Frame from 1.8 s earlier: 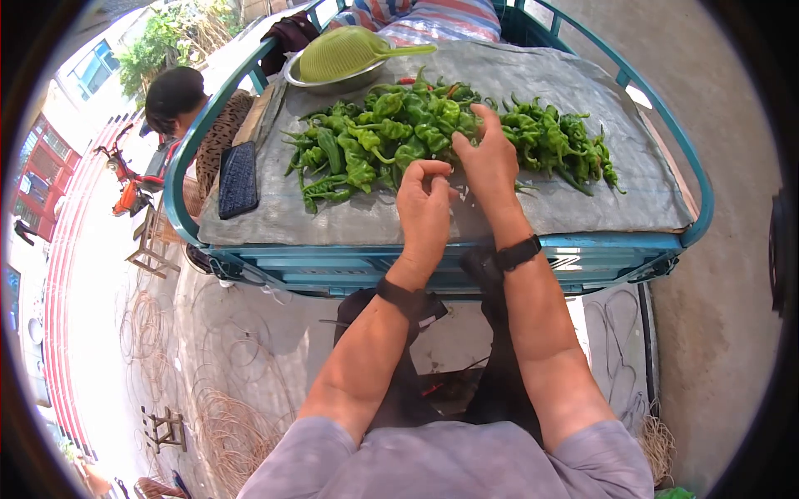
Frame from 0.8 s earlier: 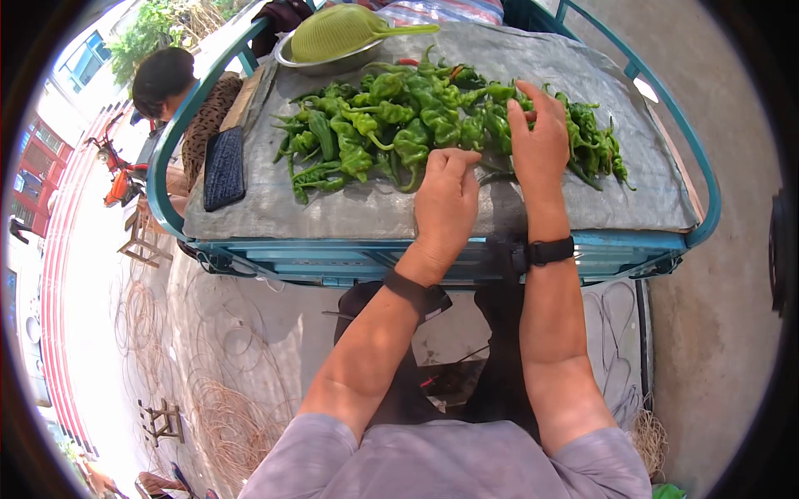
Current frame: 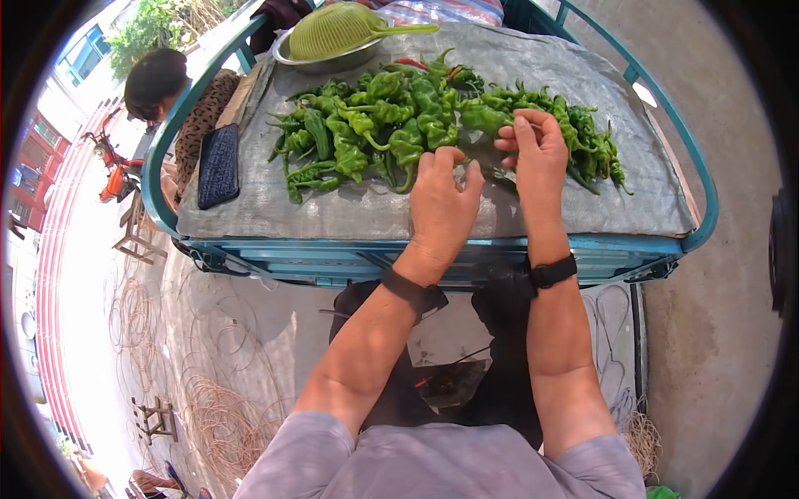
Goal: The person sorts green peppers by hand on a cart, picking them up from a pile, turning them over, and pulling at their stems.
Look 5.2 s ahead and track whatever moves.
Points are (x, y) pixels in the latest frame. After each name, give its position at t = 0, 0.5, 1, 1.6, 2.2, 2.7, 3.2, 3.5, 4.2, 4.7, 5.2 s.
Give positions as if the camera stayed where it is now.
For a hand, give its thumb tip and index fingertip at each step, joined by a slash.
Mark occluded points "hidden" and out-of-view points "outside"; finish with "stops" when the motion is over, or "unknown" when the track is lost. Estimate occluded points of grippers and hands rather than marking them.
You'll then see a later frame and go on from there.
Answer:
wrinkled green pepper: (484, 119) (507, 87) (500, 98) hidden hidden hidden hidden hidden hidden hidden hidden
long bumpy green pepper: (428, 100) (428, 100) (451, 110) (511, 75) (526, 114) hidden hidden hidden hidden hidden hidden
left hand: (470, 164)/(460, 158) (453, 151)/(453, 156) (472, 162)/(453, 155) (449, 125)/(445, 111) (458, 87)/(447, 59) (504, 125)/(479, 101) (454, 109)/(460, 96) (460, 91)/(457, 75) (495, 67)/(511, 52) (494, 104)/(520, 105) (465, 76)/(472, 55)
right hand: (516, 119)/(513, 115) (526, 118)/(529, 111) (456, 134)/(463, 123) (526, 120)/(538, 105) (554, 138)/(574, 117) (534, 139)/(543, 120) (510, 137)/(519, 119) (522, 127)/(534, 111) (555, 116)/(570, 100) (549, 121)/(559, 103) (520, 138)/(525, 109)

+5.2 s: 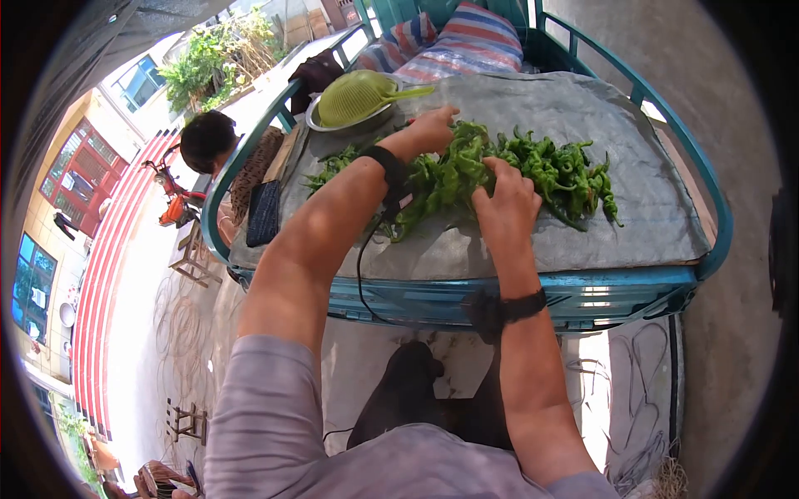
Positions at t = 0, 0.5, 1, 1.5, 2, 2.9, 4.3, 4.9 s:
green pepper with orange tip: (467, 140) (476, 134) (454, 120) (470, 123) (467, 157) hidden hidden hidden
left hand: (449, 135)/(458, 113) (468, 119)/(465, 106) (463, 99)/(441, 103) (417, 110)/(411, 112) (378, 133)/(366, 121) (415, 152)/(407, 131) (428, 107)/(434, 109) (385, 185)/(384, 172)
right hand: (486, 189)/(490, 161) (489, 188)/(485, 158) (467, 167)/(474, 155) (483, 156)/(491, 155) (489, 157)/(491, 152) (477, 168)/(484, 162) (451, 182)/(470, 145) (452, 180)/(453, 164)

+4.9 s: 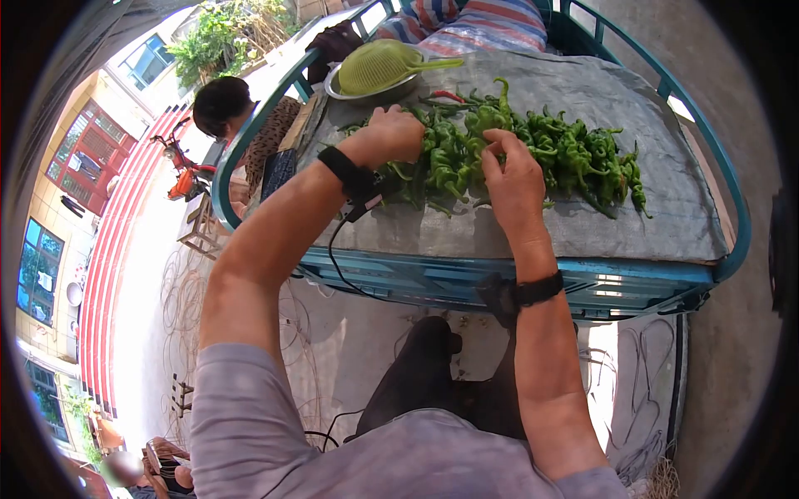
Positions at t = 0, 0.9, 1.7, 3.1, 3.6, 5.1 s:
left hand: (412, 156)/(411, 142) (423, 123)/(417, 97) (381, 101)/(366, 107) outside/(558, 488) (595, 134)/(610, 78) (468, 153)/(461, 140)
right hand: (489, 154)/(490, 137) (494, 154)/(494, 138) (488, 154)/(486, 139) (511, 147)/(510, 131) (467, 164)/(447, 160) (529, 133)/(495, 142)

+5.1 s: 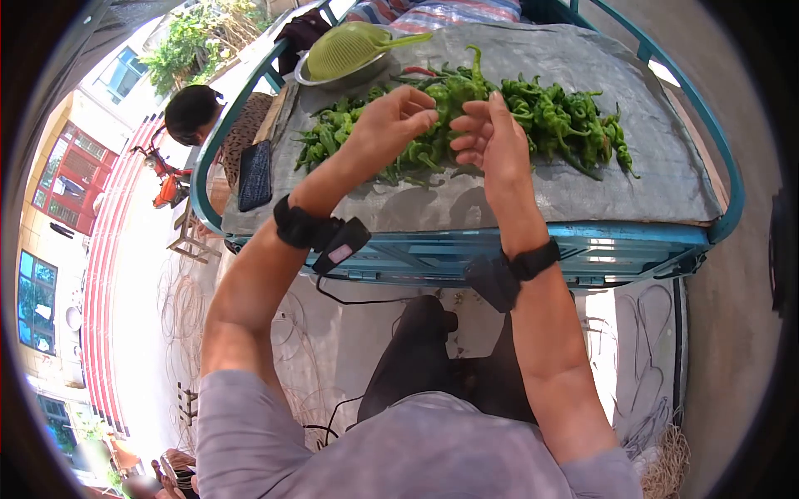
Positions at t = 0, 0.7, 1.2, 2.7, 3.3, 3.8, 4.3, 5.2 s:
twisted light green pepper: hidden hidden hidden hidden hidden (366, 103) (366, 90) (361, 83)
left hand: (437, 121)/(431, 110) (561, 295)/(555, 275) (560, 350)/(563, 357) (324, 122)/(325, 117) (366, 113)/(372, 92) (347, 106)/(357, 89) (345, 93)/(343, 77) (358, 106)/(361, 109)
right hand: (499, 95)/(466, 108) (567, 81)/(550, 87) (477, 207)/(475, 205) (420, 239)/(411, 239) (398, 265)/(398, 263) (385, 250)/(384, 249) (412, 180)/(407, 171) (391, 190)/(388, 180)

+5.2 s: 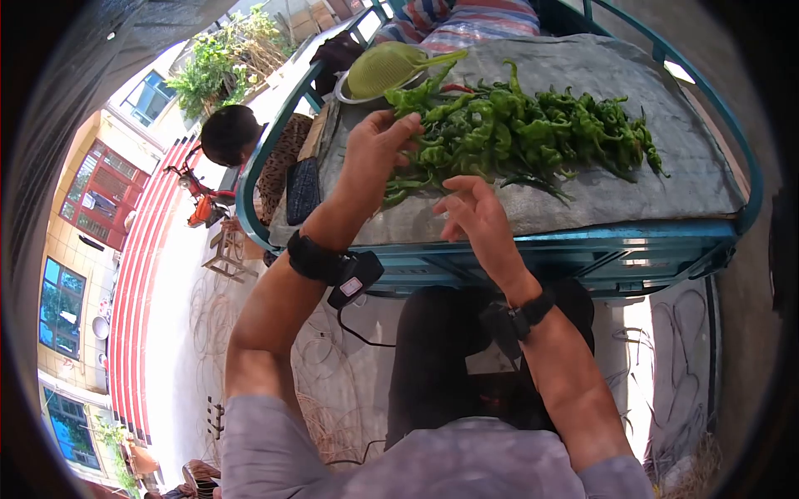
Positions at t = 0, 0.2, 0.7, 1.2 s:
twisted light green pepper: (416, 96) (447, 109) (455, 116) hidden
large tapered light green pepper: hidden hidden (431, 146) (401, 130)
left hand: (416, 117)/(416, 120) (432, 113)/(432, 114) (420, 166)/(436, 137) (435, 197)/(455, 176)
right hand: (452, 196)/(446, 188) (451, 201)/(444, 193) (459, 199)/(451, 192) (461, 194)/(450, 215)

